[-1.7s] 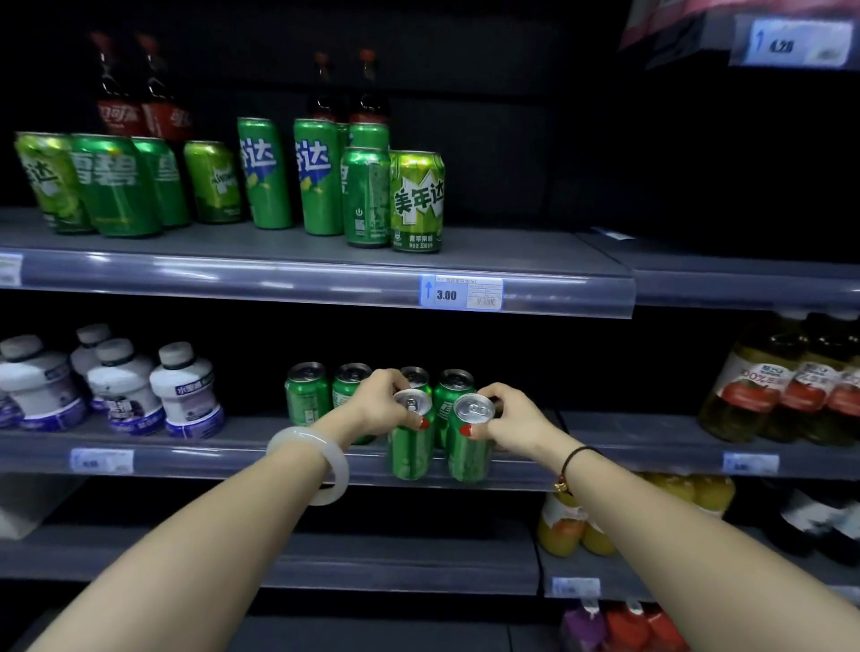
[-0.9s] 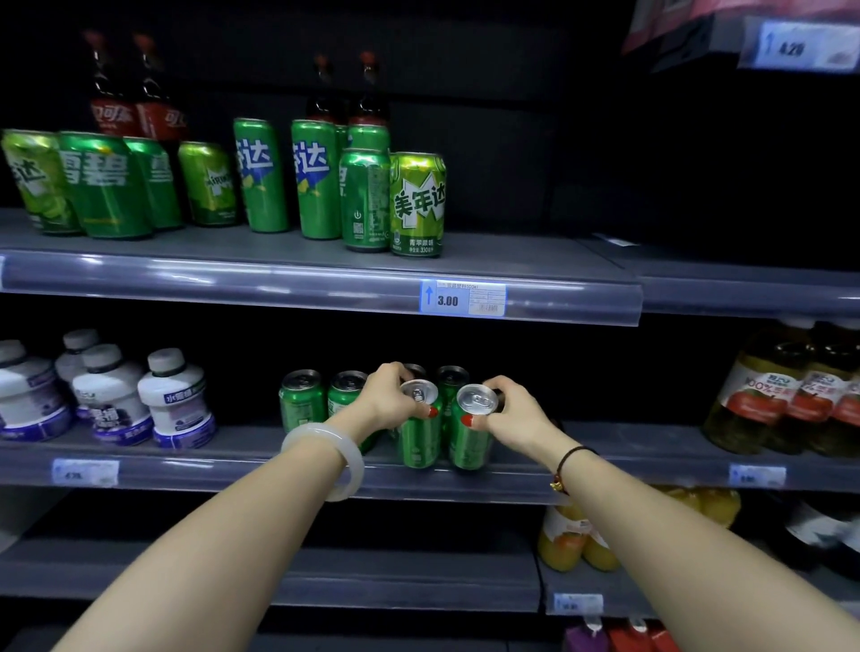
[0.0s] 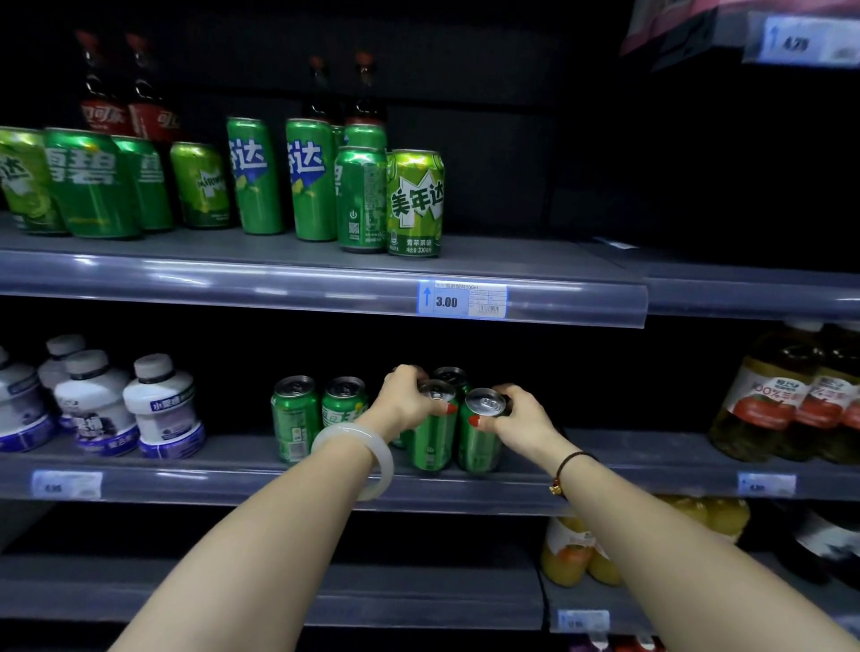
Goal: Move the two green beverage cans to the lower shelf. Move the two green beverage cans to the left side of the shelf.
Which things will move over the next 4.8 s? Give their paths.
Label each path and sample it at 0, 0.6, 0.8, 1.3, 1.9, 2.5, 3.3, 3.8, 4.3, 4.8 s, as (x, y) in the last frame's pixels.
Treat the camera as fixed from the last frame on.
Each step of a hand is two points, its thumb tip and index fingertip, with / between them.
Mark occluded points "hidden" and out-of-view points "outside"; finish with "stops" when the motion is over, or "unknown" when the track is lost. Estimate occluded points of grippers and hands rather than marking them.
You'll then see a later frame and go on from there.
tall green Fanta can: (254, 176) (254, 176) (254, 176) (254, 176) (254, 176) (254, 176) (252, 176) (195, 165) outside outside
tall green Fanta can: (312, 179) (312, 179) (312, 179) (312, 179) (312, 179) (312, 179) (310, 180) (271, 173) (66, 104) outside
left hand: (453, 407)/(430, 384) (456, 410)/(430, 391) (446, 412)/(423, 396) (428, 406)/(407, 405) (323, 159)/(298, 163) (210, 111)/(199, 103) (262, 141)/(254, 131) (211, 126)/(206, 124) outside outside
right hand: (470, 421)/(486, 394) (471, 415)/(495, 394) (473, 419)/(499, 397) (476, 412)/(488, 412) (361, 172)/(375, 175) (279, 115)/(313, 103) (291, 143)/(331, 122) (241, 130)/(281, 122) (23, 33)/(81, 56) outside

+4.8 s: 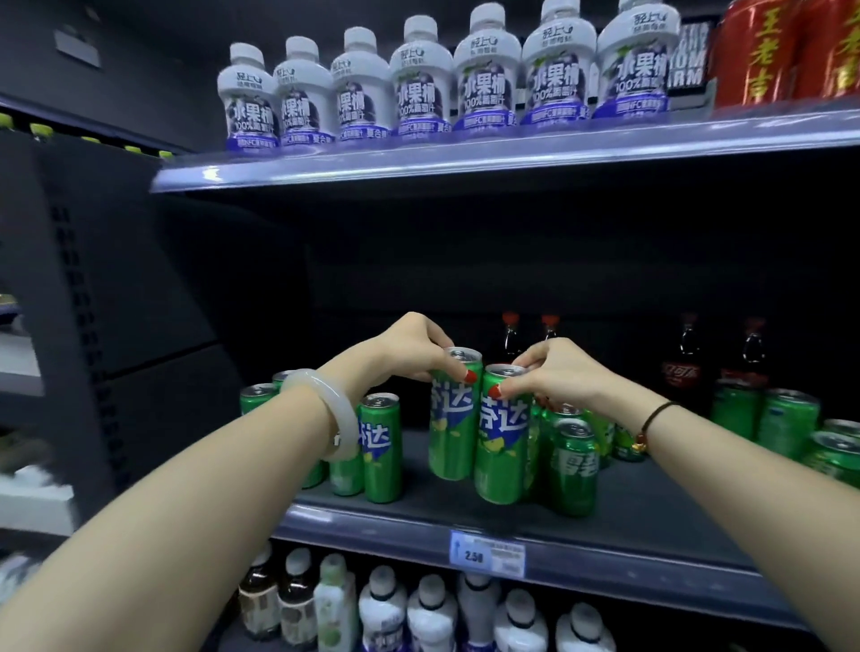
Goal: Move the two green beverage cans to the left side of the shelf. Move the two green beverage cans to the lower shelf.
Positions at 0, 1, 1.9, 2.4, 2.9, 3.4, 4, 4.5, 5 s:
tall green Fanta can: (454, 414) (381, 385) (371, 385) (365, 385) (365, 385) (365, 385) (365, 385) (365, 385) hidden
tall green Fanta can: (503, 434) (419, 422) stops
green Sprite can: (574, 469) (574, 469) (574, 469) (574, 469) (574, 469) (574, 468) (577, 469) (599, 466) (771, 502)
green Sprite can: (559, 424) (559, 424) (559, 424) (559, 424) (559, 424) (560, 423) (604, 456) (645, 469) (830, 504)
left hand: (469, 376)/(458, 363) (387, 389)/(375, 383) (441, 370)/(434, 360) (505, 424)/(496, 412) (579, 412)/(564, 399) (581, 442)/(569, 430) (591, 447)/(574, 440) (617, 453)/(603, 431) (803, 484)/(771, 463)
right hand: (492, 393)/(507, 390) (407, 402)/(419, 384) (477, 397)/(490, 378) (567, 428)/(577, 408) (610, 404)/(612, 389) (566, 413)/(557, 397) (601, 424)/(602, 421) (648, 452)/(651, 431) (835, 470)/(825, 446)

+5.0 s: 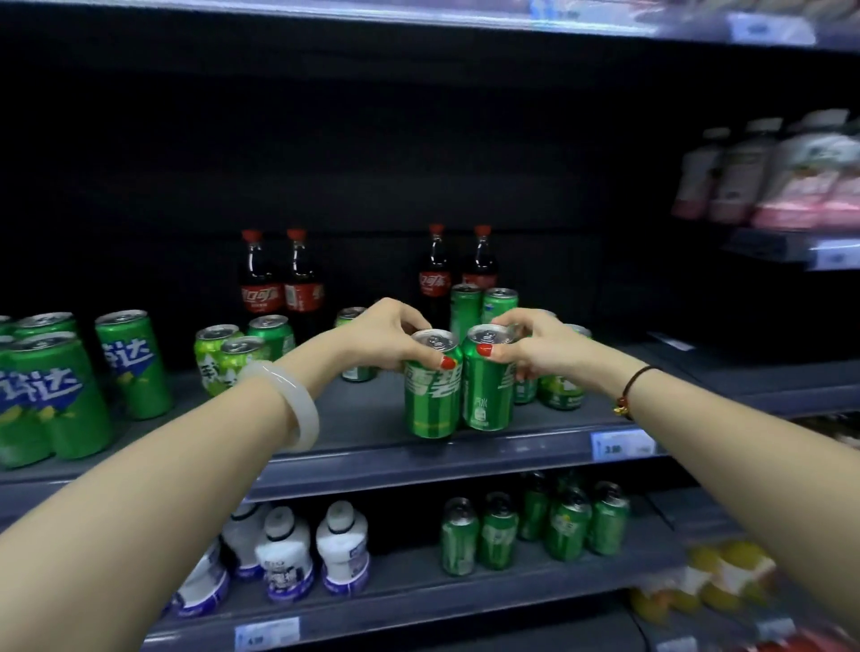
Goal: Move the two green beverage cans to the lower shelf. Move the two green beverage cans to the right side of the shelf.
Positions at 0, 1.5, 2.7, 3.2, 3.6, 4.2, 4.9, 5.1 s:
green Sprite can: (433, 384) (476, 595) (450, 550) (460, 533) stops
green Sprite can: (488, 378) (543, 584) (524, 546) (515, 533) (510, 531) (511, 530) (508, 521) (508, 521)
left hand: (449, 365)/(439, 351) (497, 596)/(477, 560) (469, 542)/(448, 521) (477, 526)/(449, 501) (475, 532)/(453, 510) (478, 547)/(454, 523) (498, 497)/(488, 491) (509, 434)/(489, 430)
right hand: (479, 349)/(485, 330) (547, 582)/(545, 551) (524, 541)/(524, 513) (515, 529)/(516, 502) (506, 528)/(511, 506) (510, 532)/(515, 498) (545, 507)/(546, 504) (548, 449)/(554, 446)

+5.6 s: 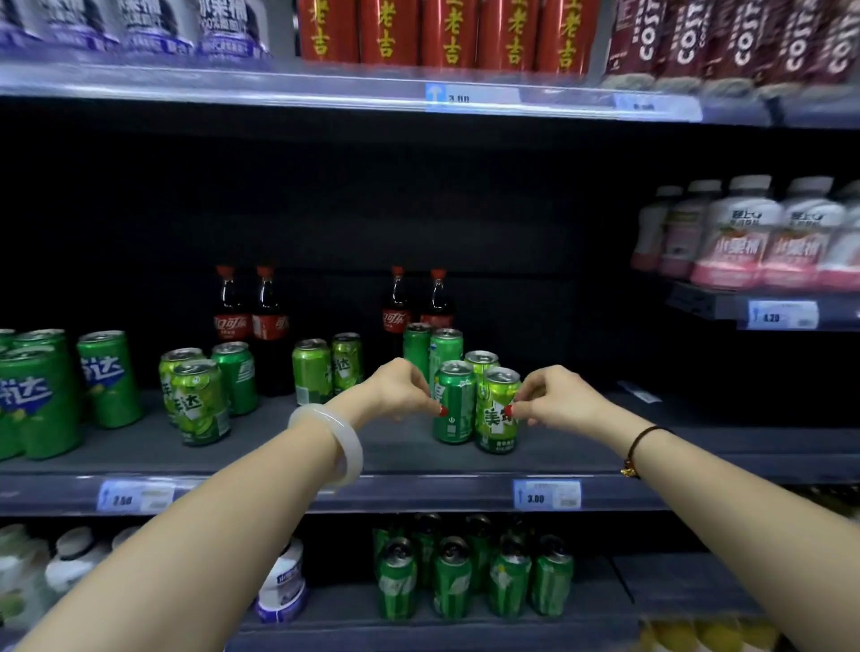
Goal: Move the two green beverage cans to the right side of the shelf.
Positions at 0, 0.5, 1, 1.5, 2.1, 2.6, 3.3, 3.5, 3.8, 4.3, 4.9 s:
lime green Mirinda can: (499, 410) (499, 410) (499, 410) (502, 412) (507, 410) (576, 392) (574, 387) stops
lime green Mirinda can: (481, 367) (481, 367) (481, 367) (482, 366) (508, 382) (614, 388) (612, 386) stops
left hand: (447, 407)/(431, 401) (453, 365)/(438, 356) (496, 385)/(475, 362) (511, 395)/(490, 376) (511, 392)/(499, 375) (586, 376)/(576, 367) (584, 372)/(568, 362) (579, 392)/(564, 388) (559, 405)/(545, 404) (426, 405)/(417, 404) (361, 353)/(352, 351)
right hand: (504, 409)/(514, 409) (503, 364)/(512, 361) (502, 368)/(511, 360) (489, 367)/(487, 356) (507, 371)/(498, 360) (613, 370)/(605, 359) (612, 371)/(606, 353) (613, 376)/(615, 367) (618, 399)/(632, 402) (505, 389)/(517, 392) (431, 328)/(437, 326)

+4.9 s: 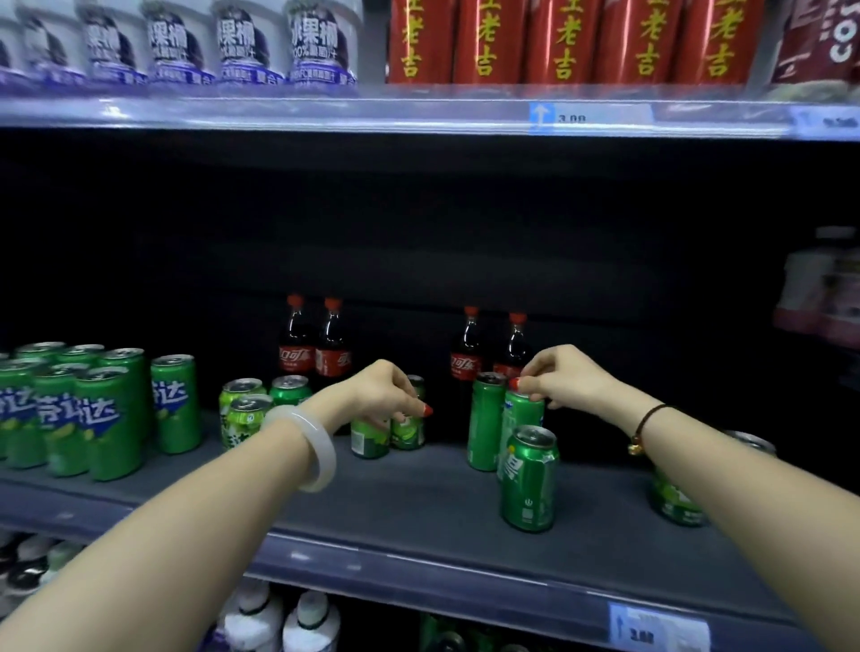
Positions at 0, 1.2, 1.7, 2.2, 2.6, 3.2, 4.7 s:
lime green Mirinda can: (370, 428) (372, 419) (370, 410) (483, 441) (669, 509) (732, 530) (731, 512)
lime green Mirinda can: (408, 415) (409, 411) (419, 412) (546, 447) (750, 518) (796, 536) hidden
left hand: (428, 407)/(418, 403) (381, 401)/(374, 384) (379, 384)/(381, 374) (496, 406)/(493, 396) (690, 473)/(669, 454) (757, 508)/(724, 488) (303, 484)/(288, 480)
right hand: (512, 385)/(519, 383) (406, 396)/(412, 383) (422, 386)/(427, 374) (551, 410)/(546, 402) (751, 475)/(743, 463) (793, 512)/(786, 487) (382, 473)/(392, 449)

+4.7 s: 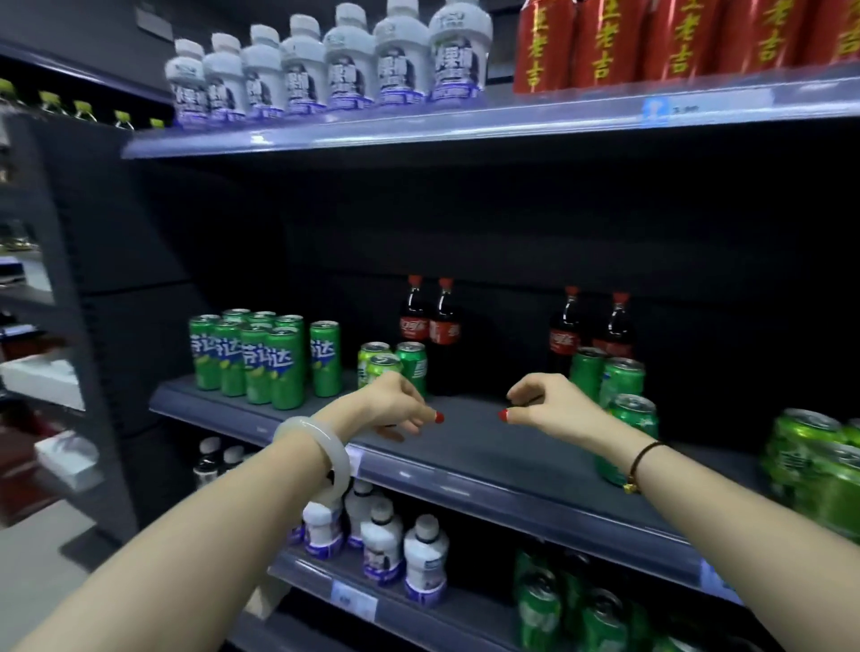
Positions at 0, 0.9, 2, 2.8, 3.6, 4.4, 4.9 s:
lime green Mirinda can: (374, 359) (374, 359) (372, 381) (525, 425) (852, 540) (804, 500) (786, 499)
lime green Mirinda can: (384, 370) (384, 370) (390, 386) (564, 447) outside outside outside
left hand: (440, 415)/(428, 412) (368, 364)/(358, 360) (373, 366)/(375, 349) (524, 404)/(534, 387) outside/(835, 485) (817, 484)/(786, 445) (797, 488)/(764, 448)
right hand: (500, 414)/(507, 399) (385, 378)/(397, 363) (405, 383)/(408, 367) (579, 429)/(597, 408) outside outside outside

